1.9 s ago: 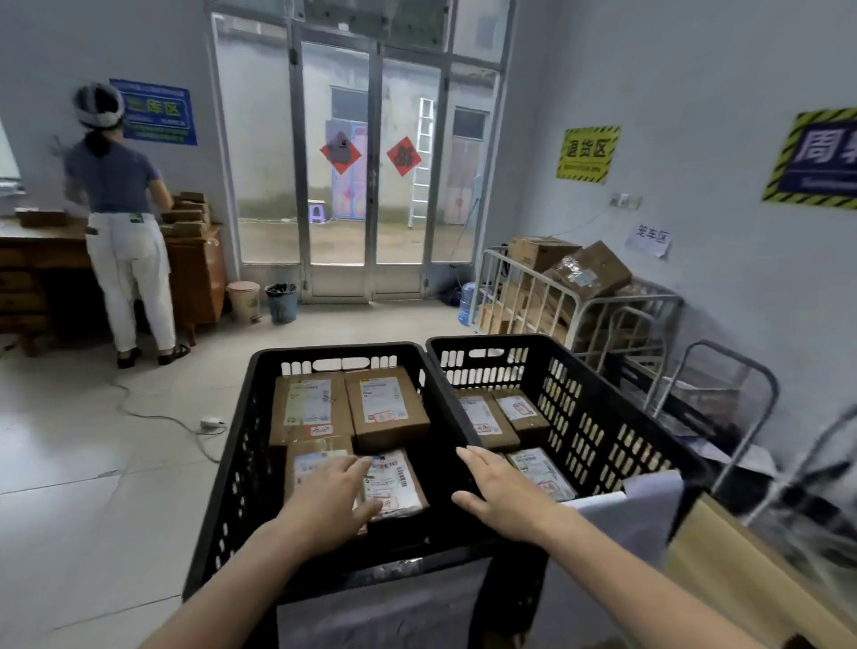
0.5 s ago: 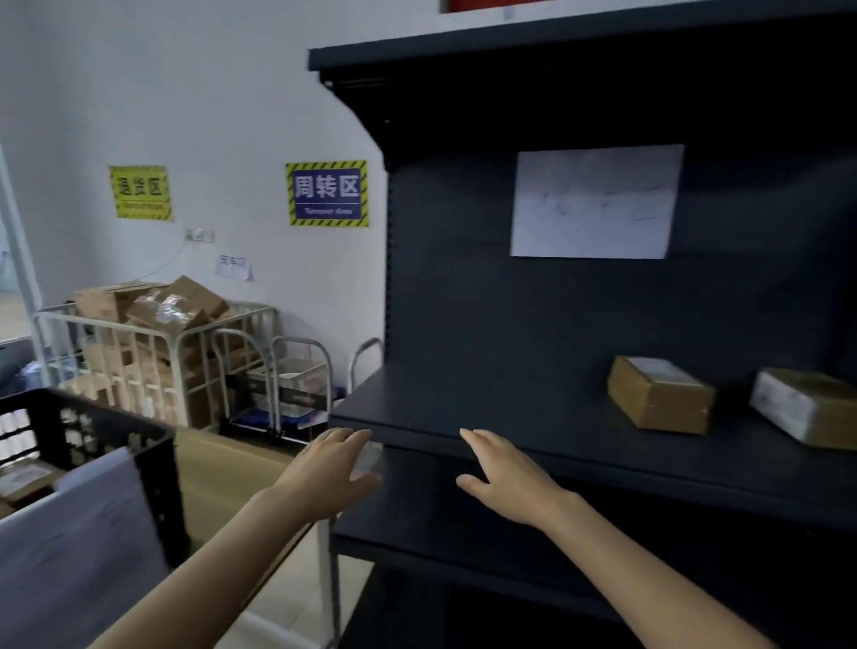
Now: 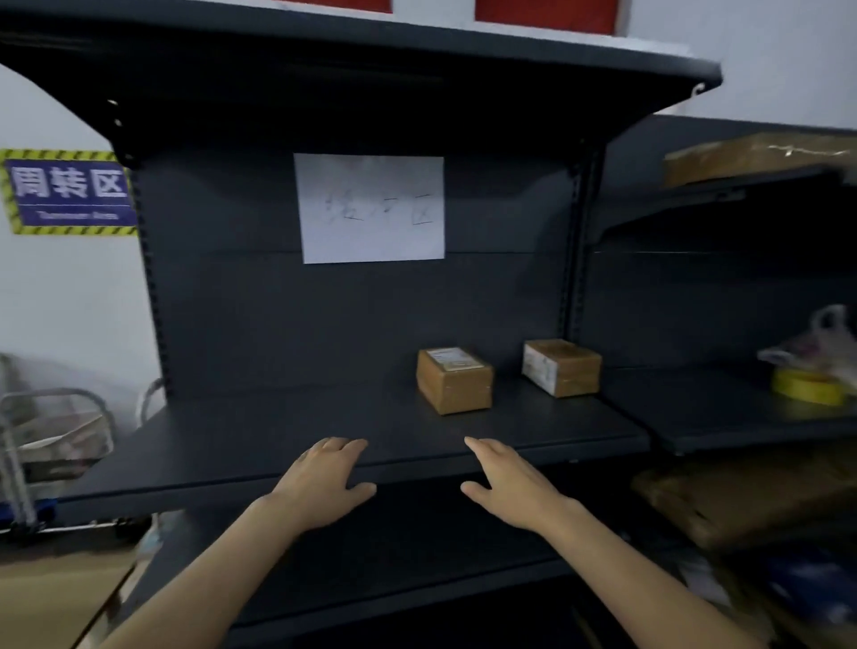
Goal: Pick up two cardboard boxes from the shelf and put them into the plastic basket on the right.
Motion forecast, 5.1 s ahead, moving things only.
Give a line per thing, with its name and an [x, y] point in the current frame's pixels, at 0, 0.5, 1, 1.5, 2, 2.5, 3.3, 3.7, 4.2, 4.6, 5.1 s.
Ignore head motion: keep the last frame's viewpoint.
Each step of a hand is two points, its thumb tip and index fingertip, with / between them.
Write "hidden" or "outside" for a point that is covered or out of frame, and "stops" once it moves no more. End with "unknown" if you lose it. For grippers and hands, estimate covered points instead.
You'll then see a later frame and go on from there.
cardboard box with blue-white label: [561, 367] [561, 367] [561, 367] [560, 362] [558, 365] [507, 363] [503, 369] [535, 375] [554, 384] [532, 387] [504, 381]
left hand: [378, 479]/[367, 428] [419, 426]/[411, 391] [470, 388]/[466, 363] [544, 365]/[532, 348] [514, 354]/[504, 334] [436, 351]/[419, 343] [447, 348]/[441, 345] [475, 342]/[461, 328] [535, 350]/[528, 347] [511, 341]/[495, 338] [424, 365]/[430, 376]
right hand: [460, 479]/[462, 429] [496, 433]/[503, 397] [544, 397]/[553, 372] [559, 356]/[579, 340] [550, 354]/[567, 347] [522, 348]/[513, 361] [488, 358]/[508, 346] [549, 368]/[541, 346] [588, 370]/[571, 350] [551, 364]/[551, 350] [514, 347]/[507, 362]

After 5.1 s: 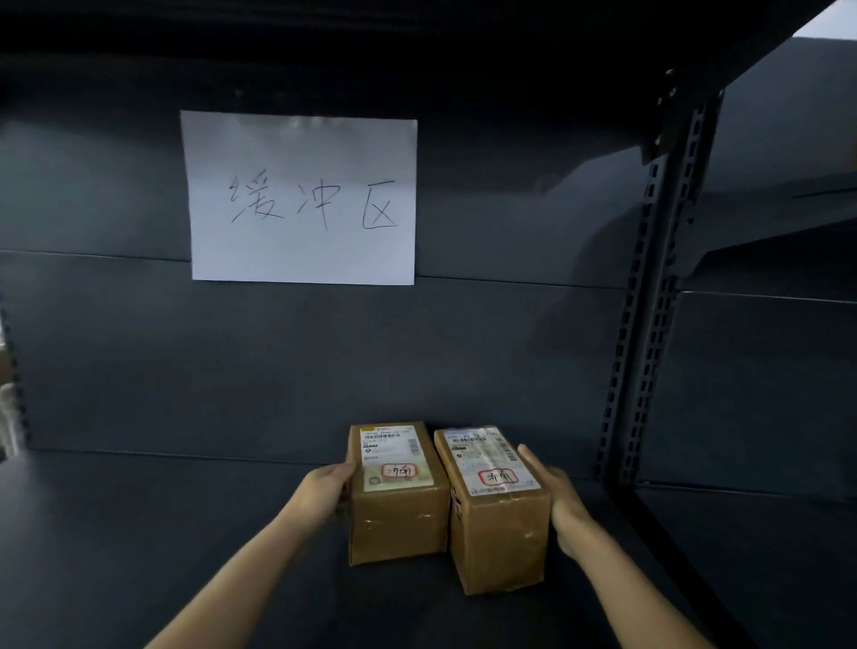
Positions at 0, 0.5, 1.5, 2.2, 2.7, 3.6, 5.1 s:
cardboard box with yellow-green label: [396, 490] [379, 448] [88, 527] hidden hidden hidden hidden
cardboard box with blue-white label: [491, 504] [477, 477] [272, 519] hidden hidden hidden outside
left hand: [352, 461]/[366, 477] [340, 453]/[353, 424] [2, 573]/[16, 517] unknown
right hand: [515, 447]/[500, 470] [498, 441]/[473, 453] [300, 481]/[269, 480] unknown

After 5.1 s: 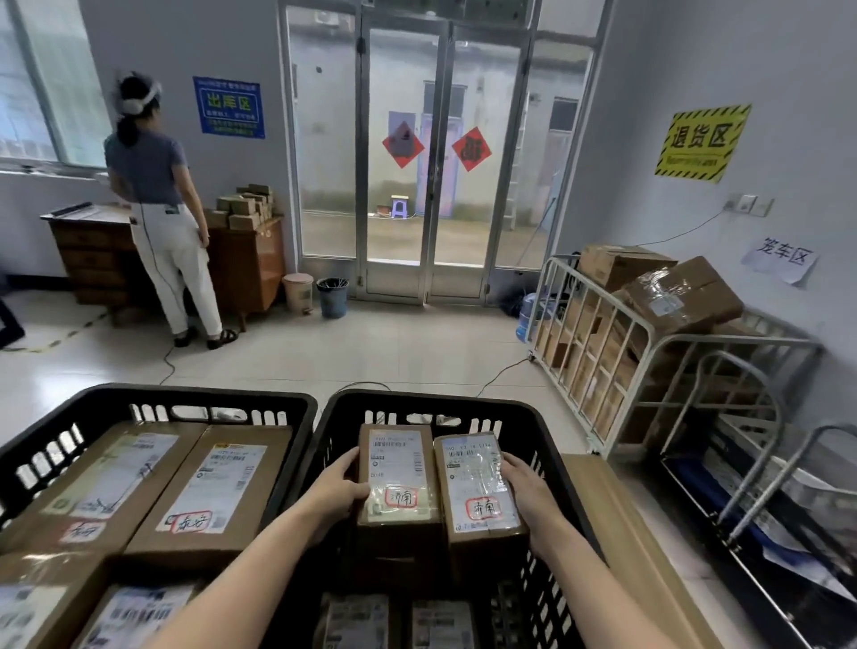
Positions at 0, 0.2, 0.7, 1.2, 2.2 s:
cardboard box with blue-white label: [479, 498] [475, 488] [465, 474] stops
left hand: [373, 493]/[365, 448] [379, 487]/[364, 448] [371, 475]/[361, 448] [375, 472]/[367, 447] [407, 484]/[406, 456]
right hand: [493, 462]/[491, 453] [487, 455]/[487, 449] [483, 448]/[479, 442] [485, 449]/[485, 445] [451, 470]/[447, 454]

